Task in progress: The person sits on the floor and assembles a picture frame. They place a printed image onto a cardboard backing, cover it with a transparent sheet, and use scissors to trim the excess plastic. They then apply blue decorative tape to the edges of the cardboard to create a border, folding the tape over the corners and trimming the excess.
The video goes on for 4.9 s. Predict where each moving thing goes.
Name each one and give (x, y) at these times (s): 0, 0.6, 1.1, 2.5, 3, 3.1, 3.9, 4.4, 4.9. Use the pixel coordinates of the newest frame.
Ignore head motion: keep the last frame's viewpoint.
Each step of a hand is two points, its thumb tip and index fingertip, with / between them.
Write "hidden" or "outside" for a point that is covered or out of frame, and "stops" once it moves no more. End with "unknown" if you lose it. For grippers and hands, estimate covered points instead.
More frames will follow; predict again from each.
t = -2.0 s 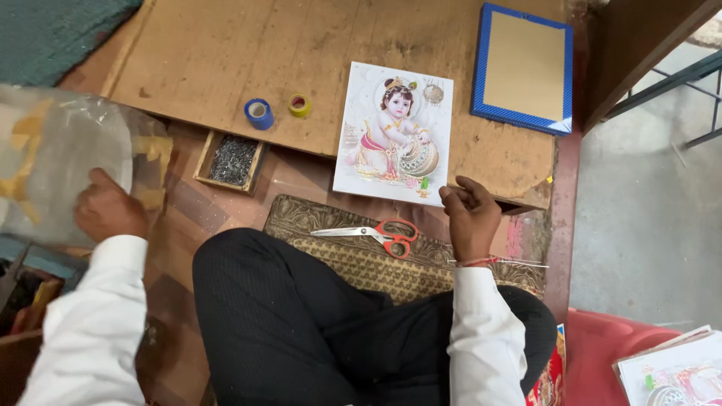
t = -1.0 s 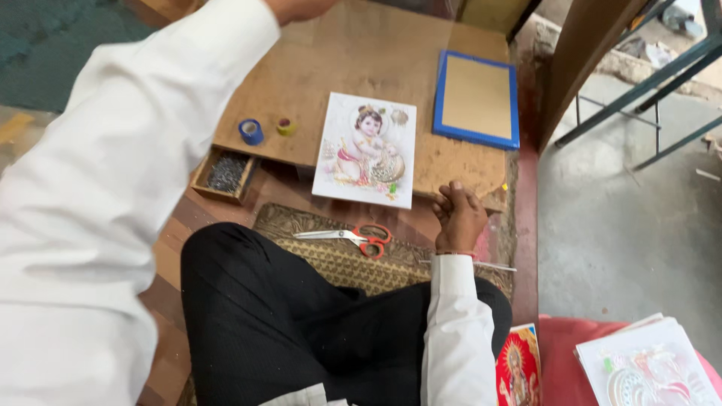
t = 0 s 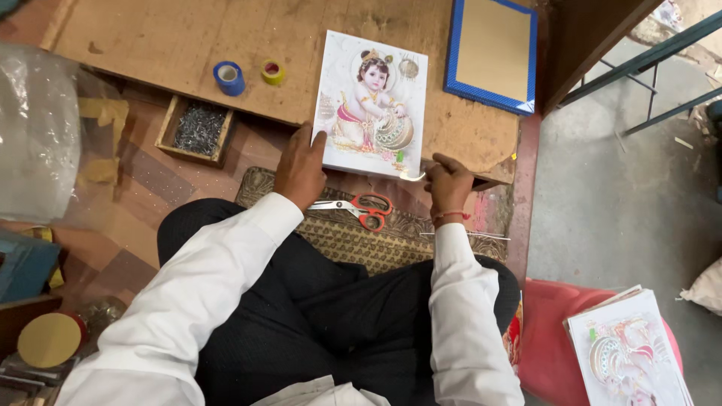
transparent plastic sheet: (370, 113) (368, 106) (369, 110) (332, 122) (326, 120) (326, 118) (336, 124) stops
orange-handled scissors: (352, 208) (352, 208) (352, 208) (361, 210) (377, 232) (371, 266) (373, 250) (372, 237) (374, 236)
left hand: (320, 169)/(324, 135) (317, 154)/(320, 141) (326, 159)/(322, 143) (339, 170)/(340, 175) (334, 158)/(332, 164) (334, 156)/(333, 165) (354, 181)/(354, 184) (355, 174)/(354, 181) (359, 175)/(355, 183)
right hand: (432, 166)/(433, 156) (398, 172)/(417, 150) (401, 175)/(420, 152) (359, 213)/(361, 202) (367, 239)/(378, 230) (351, 265)/(354, 264) (356, 254)/(345, 252) (353, 237)/(353, 227) (358, 234)/(357, 225)

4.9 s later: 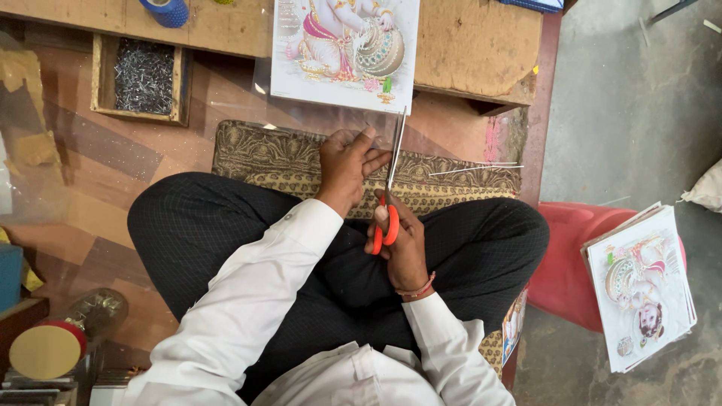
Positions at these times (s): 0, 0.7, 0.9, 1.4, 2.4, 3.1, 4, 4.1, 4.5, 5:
transparent plastic sheet: (341, 62) (341, 62) (341, 62) (341, 63) (346, 73) (345, 83) (344, 88) stops
orange-handled scissors: (389, 191) (388, 194) (388, 196) (387, 198) (394, 199) (395, 197) (401, 192) (400, 192) (400, 190) (406, 176)
left hand: (370, 130)/(366, 139) (369, 131)/(368, 141) (370, 133)/(368, 142) (370, 135)/(370, 143) (371, 151)/(370, 159) (369, 169)/(371, 175) (372, 181)/(371, 189) (372, 182)/(371, 190) (372, 182)/(371, 191) (372, 188)/(369, 197)
right hand: (382, 209)/(375, 192) (377, 214)/(374, 196) (377, 215)/(375, 197) (379, 214)/(373, 200) (381, 212)/(376, 202) (388, 208)/(377, 202) (397, 197)/(385, 206) (395, 198)/(383, 206) (392, 196)/(381, 205) (404, 175)/(390, 181)

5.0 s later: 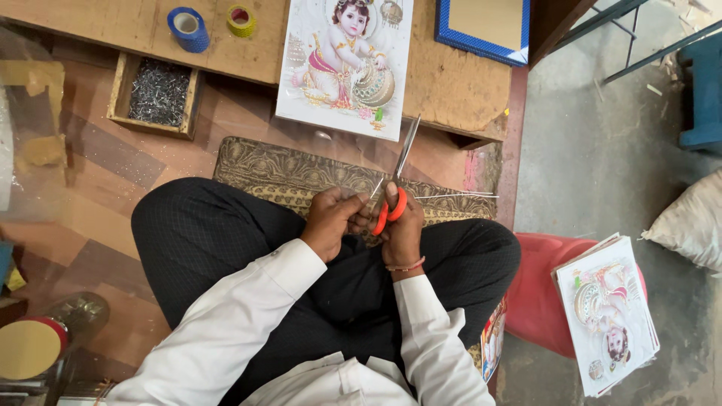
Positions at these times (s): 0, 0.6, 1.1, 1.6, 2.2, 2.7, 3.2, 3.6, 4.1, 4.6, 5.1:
transparent plastic sheet: (341, 108) (338, 110) (337, 111) (337, 111) (336, 113) (337, 115) (336, 120) (331, 108) (343, 76) (347, 59) (348, 60)
orange-handled scissors: (396, 180) (390, 182) (394, 171) (393, 171) (396, 164) (402, 155) (405, 153) (421, 191) (409, 175) (393, 176) (393, 176)
left hand: (364, 196)/(361, 205) (362, 195)/(361, 202) (359, 202)/(357, 207) (360, 202)/(357, 207) (357, 206)/(354, 212) (355, 211)/(353, 216) (348, 216)/(346, 220) (348, 181)/(349, 185) (379, 170)/(371, 168) (298, 124)/(296, 100) (294, 118)/(294, 99)
right hand: (393, 184)/(380, 190) (388, 185)/(380, 195) (394, 171)/(382, 187) (391, 173)/(384, 189) (394, 165)/(388, 182) (401, 155)/(390, 166) (403, 152)/(397, 171) (417, 176)/(414, 187) (417, 155)/(428, 153) (407, 140)/(425, 127) (389, 141)/(397, 129)

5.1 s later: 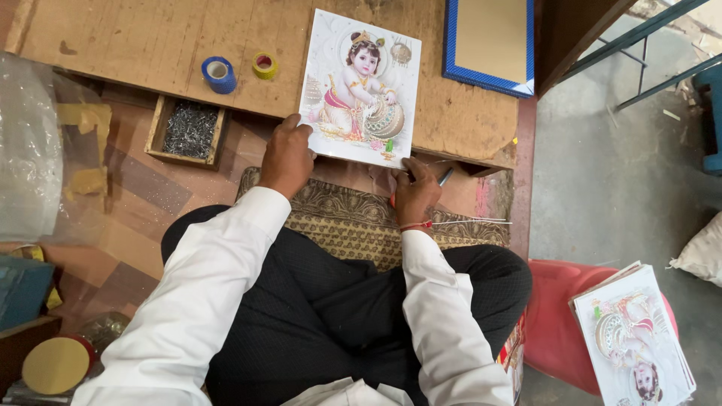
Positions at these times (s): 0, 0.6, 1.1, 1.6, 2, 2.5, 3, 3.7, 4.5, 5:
blue dotted tape roll: (219, 74) (219, 74) (219, 74) (219, 74) (219, 71) (372, 203) (357, 189) (286, 142) (291, 137) (290, 137)
left hand: (308, 150)/(309, 133) (308, 144)/(300, 138) (316, 148)/(310, 142) (312, 135)/(278, 107) (231, 82)/(216, 65) (364, 213)/(368, 198) (371, 204)/(353, 204) (305, 144)/(286, 138) (308, 139)/(302, 133) (309, 139)/(303, 132)
right hand: (399, 170)/(407, 159) (398, 169)/(410, 155) (406, 164)/(418, 149) (415, 162)/(433, 142) (412, 196)/(420, 183) (397, 198)/(385, 187) (372, 188)/(374, 189) (416, 157)/(415, 164) (419, 152)/(416, 159) (417, 150)/(417, 158)

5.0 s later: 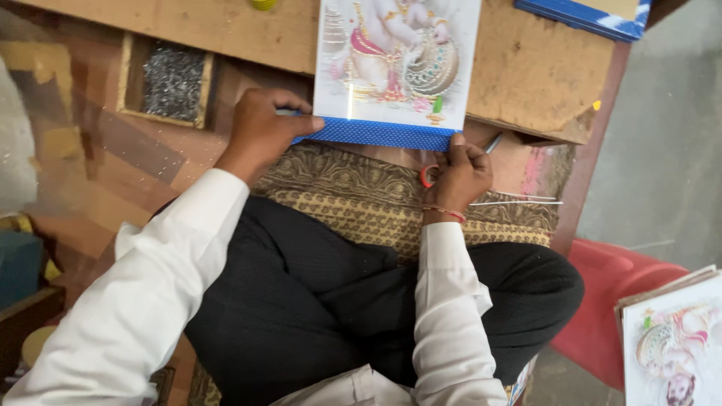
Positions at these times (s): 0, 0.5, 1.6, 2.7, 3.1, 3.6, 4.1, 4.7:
blue dotted tape roll: (291, 126) (291, 119) (285, 135) (286, 150) hidden hidden hidden hidden
left hand: (318, 124)/(311, 113) (317, 120)/(309, 113) (313, 122)/(309, 118) (307, 126)/(303, 117) (330, 137)/(324, 110) (349, 138)/(337, 106) (350, 142)/(340, 106) (310, 126)/(344, 103)
right hand: (462, 135)/(460, 145) (463, 134)/(460, 144) (461, 138)/(463, 128) (421, 164)/(441, 140) (427, 142)/(454, 123) (406, 152)/(448, 129) (411, 150)/(444, 141) (454, 153)/(454, 121)

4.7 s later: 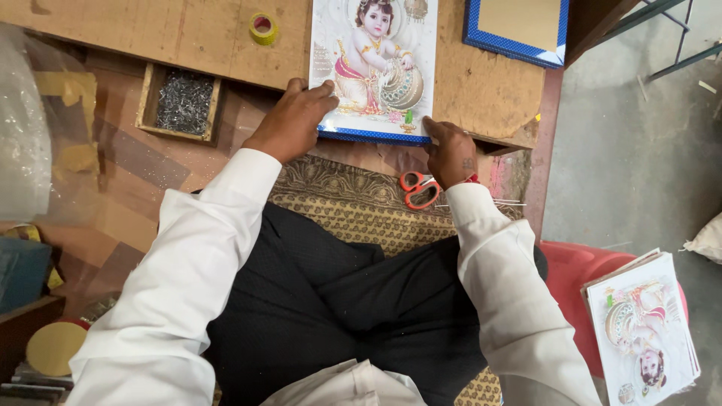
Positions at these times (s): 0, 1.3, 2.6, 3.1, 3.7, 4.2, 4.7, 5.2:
baby Krishna print on cardboard backing: (372, 65) (401, 186) (385, 208) (382, 210) (355, 217) (367, 229) (366, 216) (362, 214)
transparent plastic sheet: (372, 65) (401, 186) (385, 208) (382, 210) (355, 217) (367, 229) (366, 216) (362, 214)
blue dotted tape roll: hidden (534, 261) (516, 230) (499, 255) (500, 268) (504, 272) (500, 258) (500, 259)
left hand: (309, 121)/(337, 102) (347, 187)/(312, 136) (319, 172)/(322, 176) (314, 160)/(315, 175) (286, 151)/(280, 152) (346, 208)/(355, 198) (326, 190)/(318, 157) (298, 170)/(318, 156)
right hand: (428, 144)/(425, 117) (455, 241)/(448, 200) (508, 216)/(511, 206) (528, 231)/(539, 216) (409, 222)/(412, 211) (407, 232)/(409, 217) (406, 220)/(412, 207) (409, 219)/(411, 205)

